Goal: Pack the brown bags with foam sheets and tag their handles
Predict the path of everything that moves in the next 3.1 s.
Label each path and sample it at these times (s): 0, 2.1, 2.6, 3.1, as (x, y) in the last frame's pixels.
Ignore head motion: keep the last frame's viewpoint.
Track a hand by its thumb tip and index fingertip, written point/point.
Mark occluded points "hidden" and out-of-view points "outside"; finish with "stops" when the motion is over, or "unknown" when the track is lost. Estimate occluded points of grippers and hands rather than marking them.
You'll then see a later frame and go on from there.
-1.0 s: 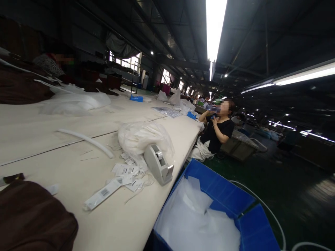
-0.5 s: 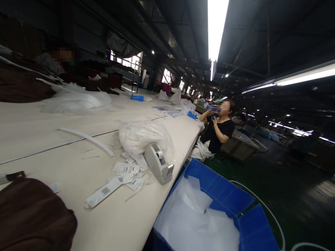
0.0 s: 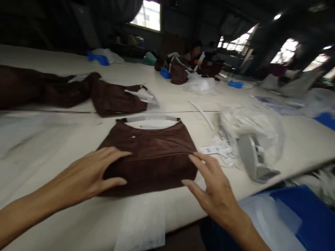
brown leather handbag: (147, 159) (124, 173) (109, 173) (117, 157)
right hand: (184, 181)/(185, 159) (100, 242)/(108, 214) (148, 215)/(160, 181) (181, 200)/(178, 187)

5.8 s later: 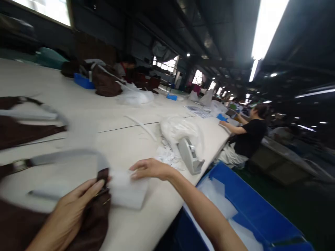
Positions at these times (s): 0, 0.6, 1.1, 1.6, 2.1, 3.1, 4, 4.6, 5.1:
brown leather handbag: (37, 227) hidden outside outside outside hidden outside outside (29, 229)
white foam sheet: (127, 188) (132, 172) (126, 172) (117, 174) (110, 167) (99, 176) (106, 180) (109, 181) (116, 179)
left hand: (108, 183)/(109, 181) (111, 176)/(118, 177) (121, 162)/(114, 161) (108, 161)/(107, 164) (114, 169)/(112, 168) (105, 170)/(103, 177) (108, 170)/(115, 178) (112, 169)/(112, 179) (125, 174)/(121, 177)
right hand: (129, 177)/(130, 176) (132, 169)/(135, 165) (122, 167)/(120, 162) (117, 167)/(112, 164) (112, 173)/(113, 164) (108, 176)/(104, 179) (106, 180)/(106, 187) (113, 172)/(114, 176) (116, 161)/(114, 168)

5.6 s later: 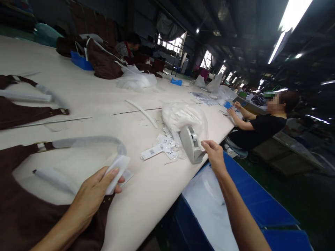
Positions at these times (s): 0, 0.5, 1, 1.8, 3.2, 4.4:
brown leather handbag: (29, 213) (22, 215) (50, 218) hidden outside outside
white foam sheet: (117, 172) (116, 173) (117, 172) (113, 178) (106, 178) (114, 179)
piece of clear tape: hidden (198, 144) (205, 157) (113, 180) (108, 179) hidden
left hand: (121, 168)/(120, 178) (118, 170)/(119, 178) (122, 168)/(120, 178) (116, 173)/(118, 184) (108, 174)/(113, 182) (63, 166)/(71, 168)
right hand: (199, 143)/(199, 145) (199, 142)/(201, 146) (205, 157)/(207, 161) (115, 179)/(122, 184) (111, 178)/(115, 182) (105, 178)/(105, 179)

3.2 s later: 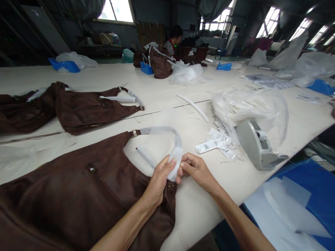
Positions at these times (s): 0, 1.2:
brown leather handbag: (81, 199) (98, 218)
left hand: (177, 159)/(179, 167) (149, 146)/(152, 148)
right hand: (181, 164)/(182, 167) (175, 162)/(173, 162)

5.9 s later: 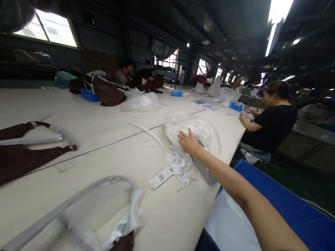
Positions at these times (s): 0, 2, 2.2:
white foam sheet: hidden (162, 158) outside
right hand: (185, 145)/(180, 146) (169, 143)/(174, 140) (73, 227)/(91, 218)

